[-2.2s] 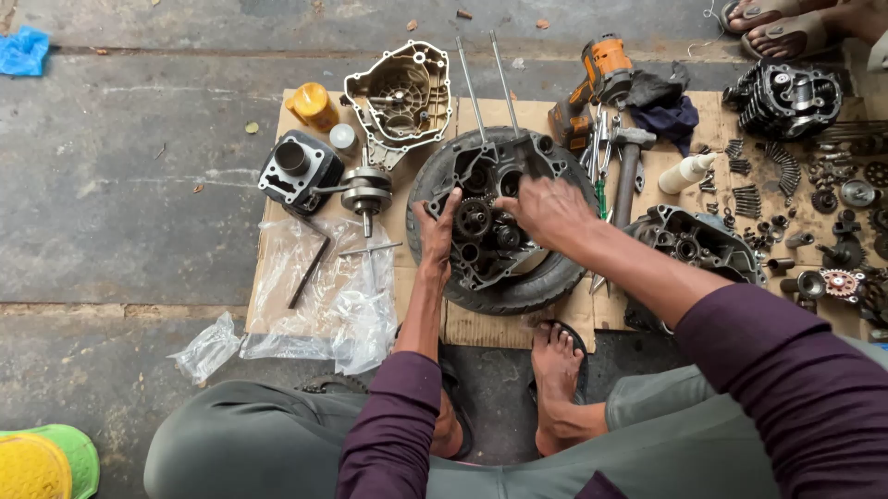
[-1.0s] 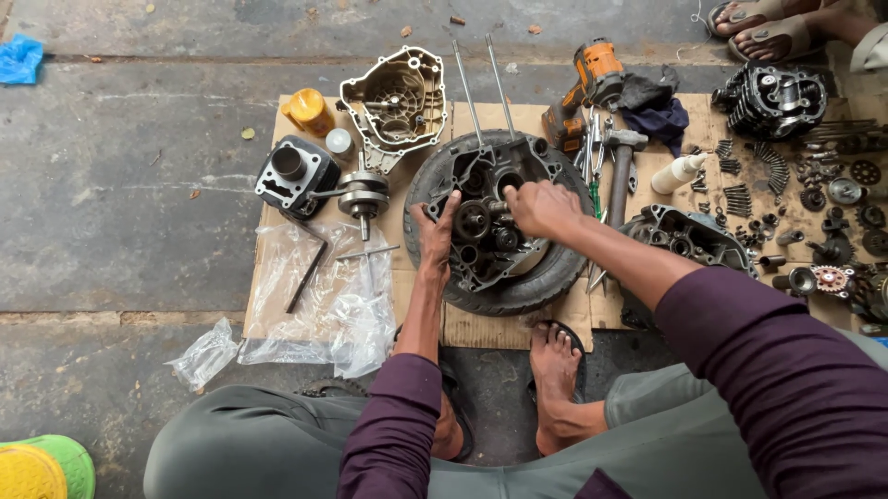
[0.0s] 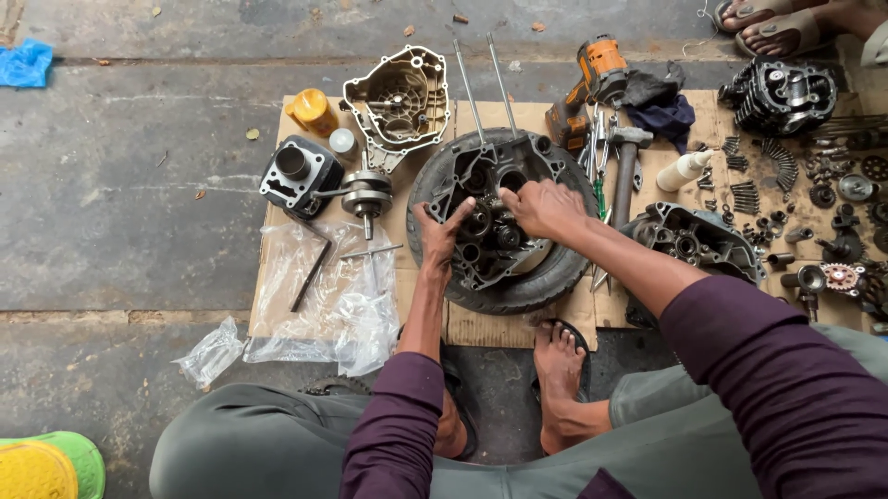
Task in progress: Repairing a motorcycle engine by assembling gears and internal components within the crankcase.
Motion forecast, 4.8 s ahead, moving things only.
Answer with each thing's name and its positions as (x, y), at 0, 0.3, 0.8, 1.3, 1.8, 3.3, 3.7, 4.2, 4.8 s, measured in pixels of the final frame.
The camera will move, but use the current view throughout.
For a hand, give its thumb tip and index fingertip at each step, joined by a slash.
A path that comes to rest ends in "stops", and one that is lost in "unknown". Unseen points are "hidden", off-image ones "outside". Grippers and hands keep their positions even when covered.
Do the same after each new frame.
left hand: (472, 203)/(432, 198) (470, 201)/(432, 200) (471, 202)/(428, 197) (471, 202)/(425, 198) (471, 202)/(429, 199) (458, 195)/(428, 197) (458, 194)/(429, 197) (444, 192)/(434, 198) (444, 193)/(433, 202)
right hand: (502, 191)/(529, 219) (497, 193)/(532, 218) (493, 250)/(531, 236) (491, 243)/(518, 249) (492, 258)/(521, 241) (510, 205)/(532, 201) (514, 201)/(532, 199) (504, 205)/(535, 228) (517, 203)/(533, 199)

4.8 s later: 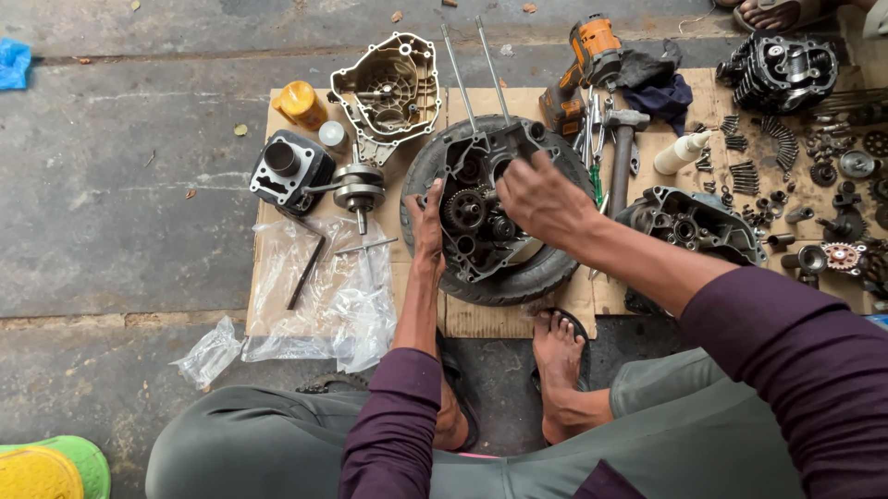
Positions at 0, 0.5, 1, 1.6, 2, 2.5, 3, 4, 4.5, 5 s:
grey crankcase half with two long studs: (488, 198) (491, 200) (489, 200) (490, 198) (490, 198) (488, 200) (479, 204) (463, 238) (465, 283) (457, 206)
left hand: (437, 184)/(427, 194) (440, 189)/(426, 194) (440, 188)/(425, 197) (441, 189)/(426, 198) (442, 189)/(426, 197) (438, 188)/(421, 196) (443, 209)/(413, 219) (407, 237)/(373, 253) (379, 283)/(346, 296) (414, 198)/(382, 218)
right hand: (510, 191)/(526, 187) (522, 243)/(533, 238) (490, 239)/(518, 236) (489, 238)/(515, 230) (490, 238)/(518, 238) (493, 252)/(520, 218) (504, 244)/(527, 225) (594, 428)/(575, 418) unknown

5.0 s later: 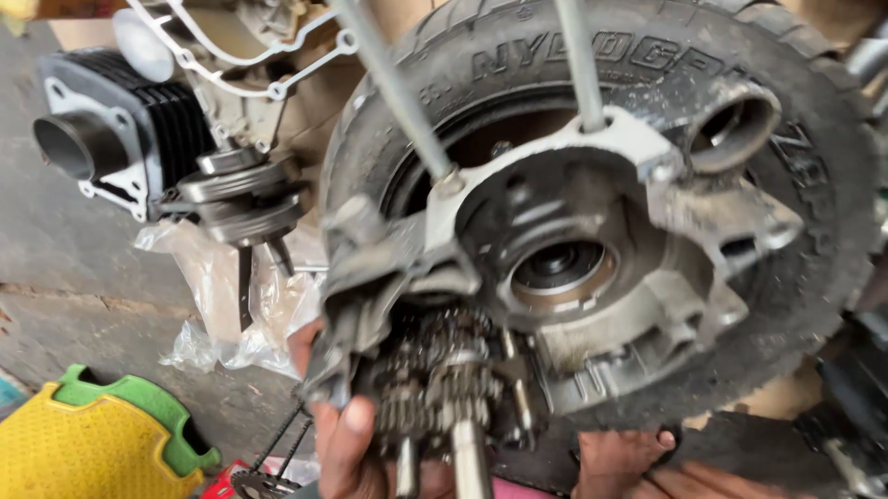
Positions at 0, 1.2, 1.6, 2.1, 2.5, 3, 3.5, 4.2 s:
grey crankcase half with two long studs: (541, 277) outside outside outside (571, 452) (560, 482) outside outside
left hand: (370, 430)/(340, 331) outside/(337, 365) outside/(338, 355) outside/(336, 345) (358, 494)/(360, 276) outside/(358, 288) outside/(358, 353) outside/(368, 330)
right hand: outside/(664, 485) outside outside outside outside outside outside (573, 497)/outside

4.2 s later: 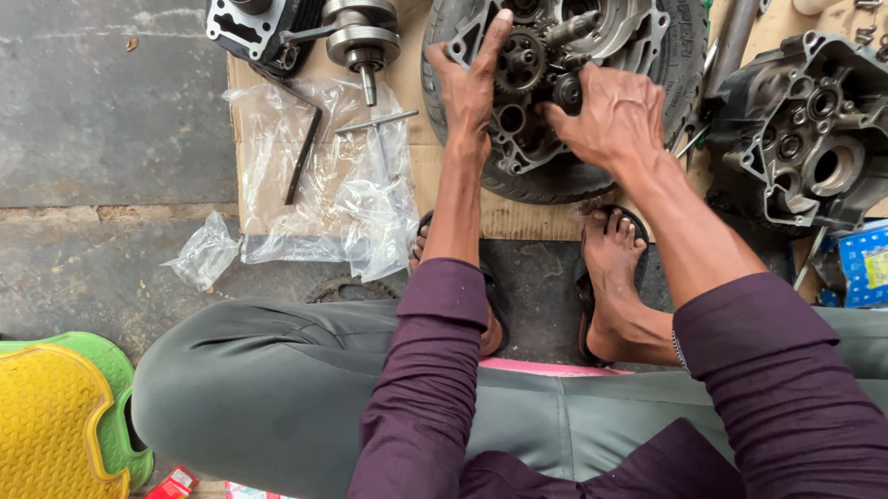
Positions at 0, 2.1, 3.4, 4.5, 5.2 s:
grey crankcase half with two long studs: (561, 55) (544, 76) (541, 72) (548, 54) (547, 48)
splined transmission shaft with gears: (569, 29) hidden (548, 37) (559, 39) (559, 39)
dark gear shift drum: (568, 90) (562, 58) (558, 90) stops
left hand: (506, 32)/(456, 37) (482, 44)/(428, 35) (474, 31)/(454, 47) (468, 25)/(459, 46) (485, 32)/(452, 41)
right hand: (551, 105)/(598, 106) (541, 81)/(580, 46) (615, 20)/(581, 2) (568, 19)/(623, 62) (563, 10)/(624, 58)

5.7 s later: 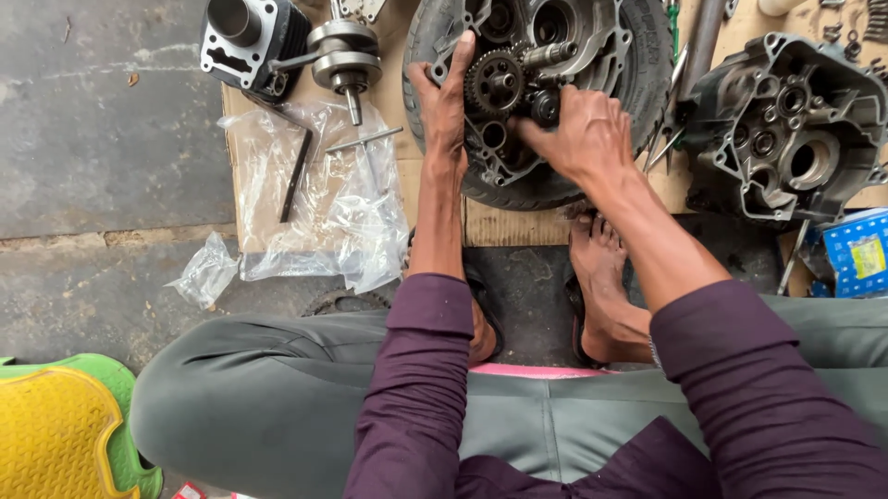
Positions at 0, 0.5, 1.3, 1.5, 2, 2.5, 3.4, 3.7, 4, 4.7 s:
splined transmission shaft with gears: (547, 55) (547, 55) (547, 55) (547, 55) (547, 55) (547, 55) (547, 55) (547, 55) (547, 55) (529, 59)
right hand: (521, 128)/(569, 128) (520, 123)/(569, 119) (525, 119)/(567, 129) (517, 116)/(565, 126) (525, 132)/(574, 114) (532, 127)/(575, 116) (532, 127)/(566, 103) (522, 122)/(561, 113) (561, 81)/(589, 30) (544, 62)/(590, 57)

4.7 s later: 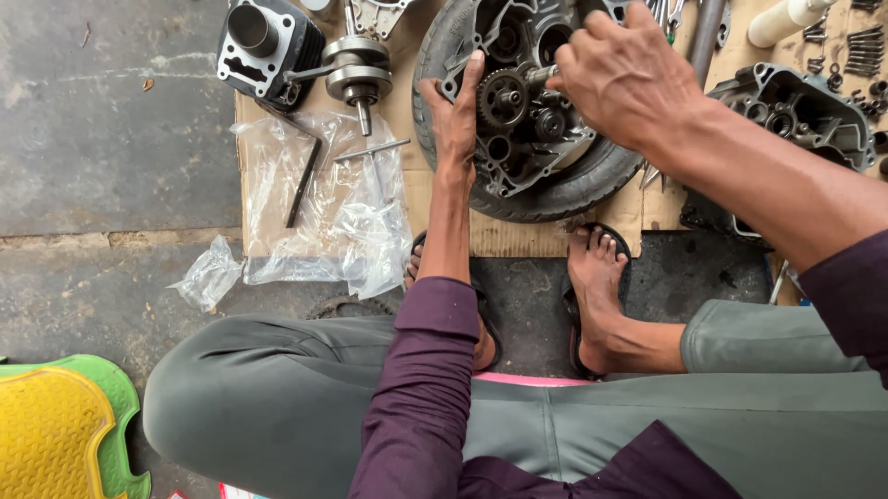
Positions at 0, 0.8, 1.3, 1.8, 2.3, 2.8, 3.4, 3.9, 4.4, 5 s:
right hand: (557, 80)/(599, 76) (541, 153)/(574, 119) (539, 142)/(577, 119) (536, 135)/(578, 140) (569, 162)/(587, 109) (582, 75)/(604, 63) (570, 31)/(599, 95) (548, 143)/(579, 120) (536, 135)/(583, 141) (572, 82)/(609, 80)

